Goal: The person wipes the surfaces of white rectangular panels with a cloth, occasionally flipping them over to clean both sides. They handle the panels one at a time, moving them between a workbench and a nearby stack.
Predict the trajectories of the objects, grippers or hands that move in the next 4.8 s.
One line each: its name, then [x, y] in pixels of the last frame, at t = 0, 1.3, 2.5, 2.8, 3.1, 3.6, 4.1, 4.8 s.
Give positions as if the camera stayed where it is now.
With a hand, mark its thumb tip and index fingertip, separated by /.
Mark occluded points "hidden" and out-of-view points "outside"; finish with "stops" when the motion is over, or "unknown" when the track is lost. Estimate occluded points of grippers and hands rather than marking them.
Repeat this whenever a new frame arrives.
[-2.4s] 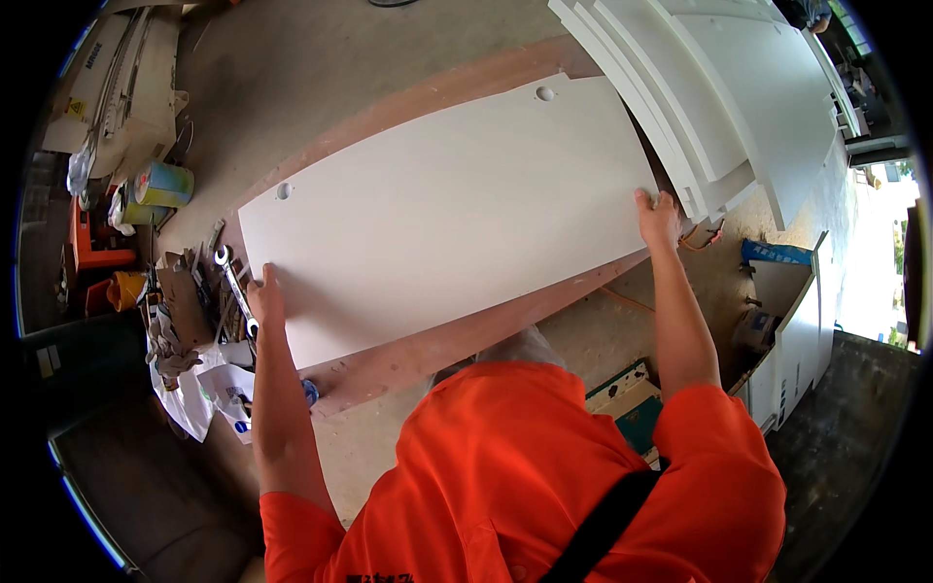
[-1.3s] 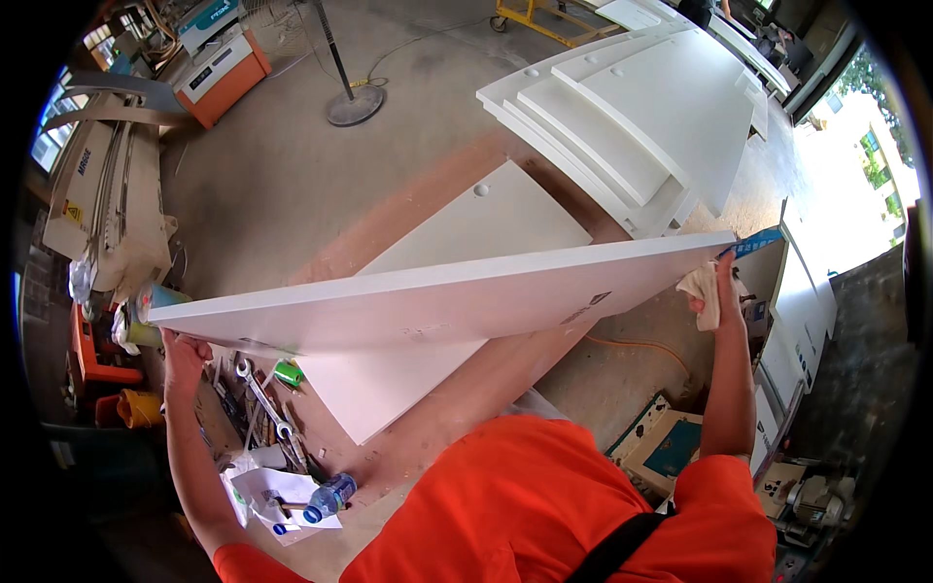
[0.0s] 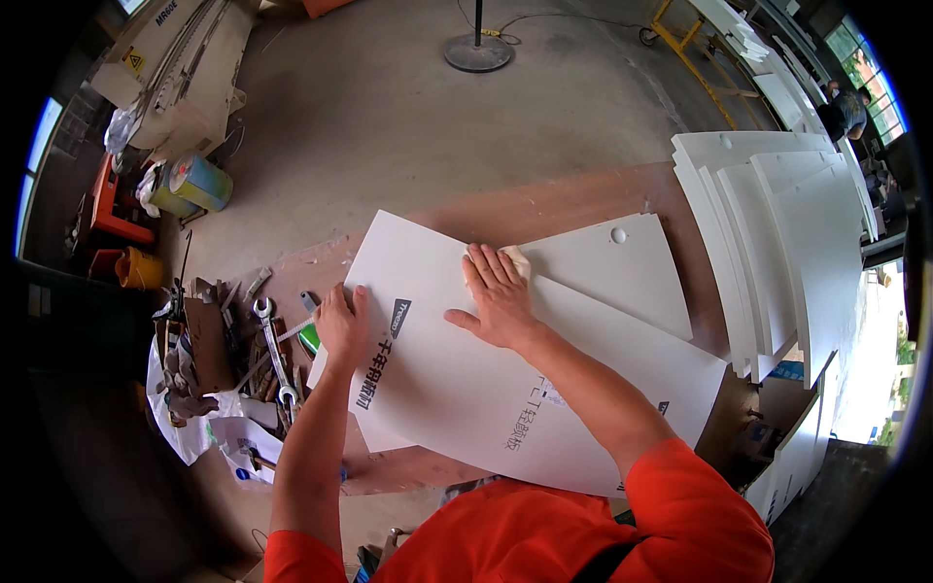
white panel with printed logos: [510, 372] [497, 374] [558, 382] [558, 382] [579, 403] [735, 427] [832, 421] [823, 400]
beige wiping cloth: [507, 265] [498, 443] [652, 360] [694, 434] [680, 455] hidden hidden hidden
left hand: [359, 290]/[342, 286] [412, 445]/[467, 434] [422, 412]/[449, 402] [425, 410]/[448, 395] [446, 429]/[461, 407] [602, 454]/[589, 437] [830, 424]/[838, 403] [831, 367]/[828, 373]
right hand: [450, 312]/[473, 254] [467, 484]/[459, 448] [600, 384]/[632, 355] [665, 422]/[674, 413] [692, 431]/[670, 437] [740, 505]/[727, 502] [747, 529]/[743, 517] [769, 516]/[762, 516]

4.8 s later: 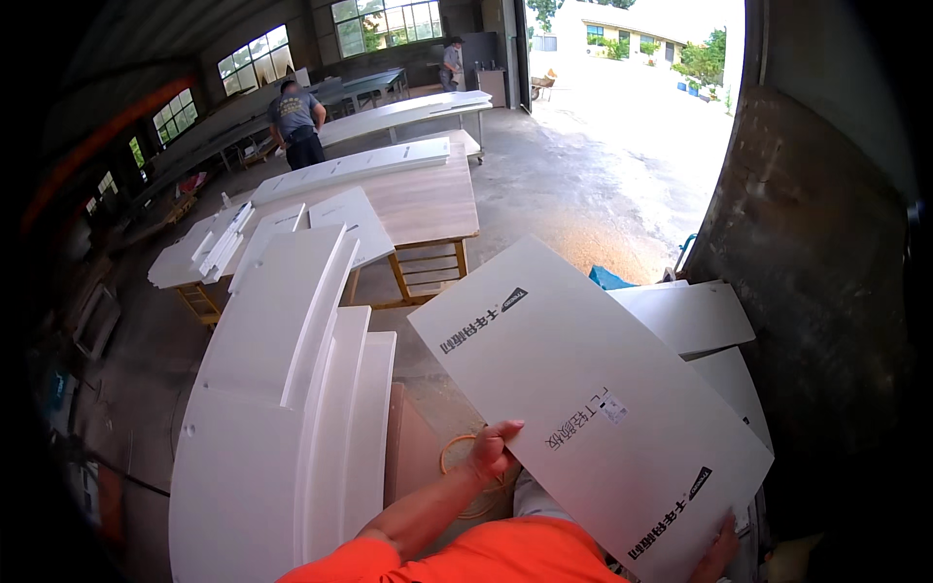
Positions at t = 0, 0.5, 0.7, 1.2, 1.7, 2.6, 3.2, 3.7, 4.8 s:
white panel with printed logos: [590, 408] [543, 302] [518, 271] [449, 234] [384, 219] [336, 244] [338, 239] [385, 230] [404, 220]
beige wiping cloth: hidden hidden hidden hidden [444, 259] [393, 255] [393, 253] [451, 247] [425, 266]
left hand: [520, 419]/[535, 416] [485, 317]/[497, 319] [466, 290]/[477, 291] [407, 249]/[414, 250] [401, 277]/[403, 280] [322, 306]/[321, 311] [326, 294]/[330, 307] [370, 294]/[386, 309] [426, 273]/[429, 278]
right hand: [728, 518]/[723, 519] [690, 375]/[682, 392] [654, 322]/[651, 331] [554, 225]/[553, 232] [436, 248]/[446, 260] [371, 251]/[379, 255] [373, 250]/[378, 256] [426, 245]/[439, 253] [417, 251]/[411, 258]

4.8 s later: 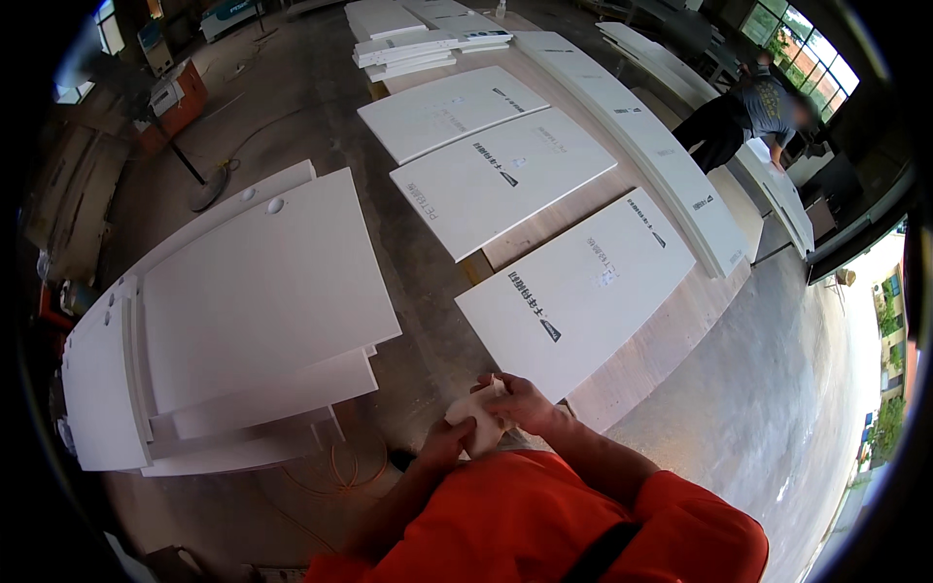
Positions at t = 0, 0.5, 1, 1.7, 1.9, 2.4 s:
beige wiping cloth: [478, 415] [541, 263] [426, 321] [302, 480] [254, 508] [220, 544]
left hand: [470, 419]/[476, 411] [344, 502]/[348, 508] [370, 489]/[362, 492] [307, 505]/[311, 464] [265, 520]/[266, 503] [218, 553]/[213, 548]
right hand: [486, 407]/[479, 392] [548, 258]/[552, 254] [439, 307]/[433, 299] [323, 493]/[319, 483] [262, 520]/[260, 507] [216, 547]/[220, 545]

